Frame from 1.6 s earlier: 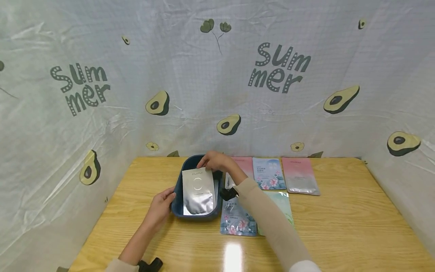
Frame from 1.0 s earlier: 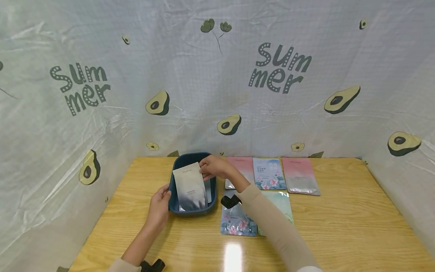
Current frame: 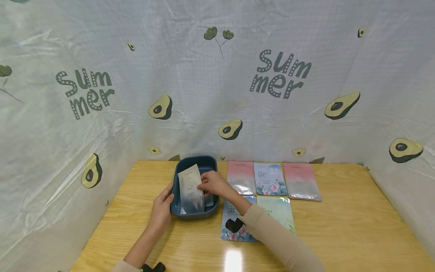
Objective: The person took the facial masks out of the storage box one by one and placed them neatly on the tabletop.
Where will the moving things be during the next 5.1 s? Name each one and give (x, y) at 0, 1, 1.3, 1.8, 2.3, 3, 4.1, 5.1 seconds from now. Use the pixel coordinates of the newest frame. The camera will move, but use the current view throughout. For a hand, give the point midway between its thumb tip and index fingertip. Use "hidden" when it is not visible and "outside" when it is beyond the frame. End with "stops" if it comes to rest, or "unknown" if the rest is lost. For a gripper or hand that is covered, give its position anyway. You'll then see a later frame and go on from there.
cream and silver facial mask packet: (191, 190) (207, 177) (229, 178) (279, 192) (315, 208) (325, 216) (318, 221) (315, 225)
right hand: (194, 187) (215, 174) (237, 175) (288, 190) (325, 203) (335, 211) (329, 219) (329, 223)

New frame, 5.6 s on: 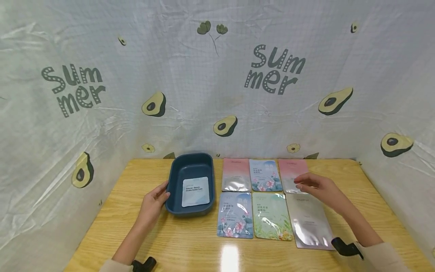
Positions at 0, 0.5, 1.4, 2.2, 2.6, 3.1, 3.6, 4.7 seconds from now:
right hand: (293, 184) (235, 167) (190, 168) (185, 177) (184, 179) (184, 184) (181, 185) (187, 185)

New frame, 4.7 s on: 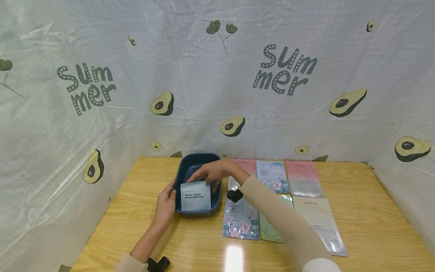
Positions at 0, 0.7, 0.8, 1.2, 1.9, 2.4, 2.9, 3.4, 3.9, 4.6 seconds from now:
small pale blue sachet: (196, 196) (192, 195) (190, 194) (189, 192) (189, 191) (195, 192) (201, 185) (214, 184) (229, 187) (245, 207)
right hand: (194, 185) (198, 190) (198, 188) (194, 187) (195, 183) (198, 184) (204, 176) (220, 176) (235, 182) (254, 200)

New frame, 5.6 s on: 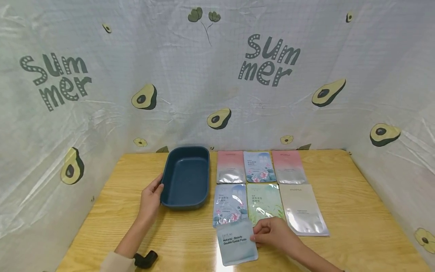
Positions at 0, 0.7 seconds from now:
small pale blue sachet: (237, 243) (229, 255)
right hand: (249, 238) (241, 255)

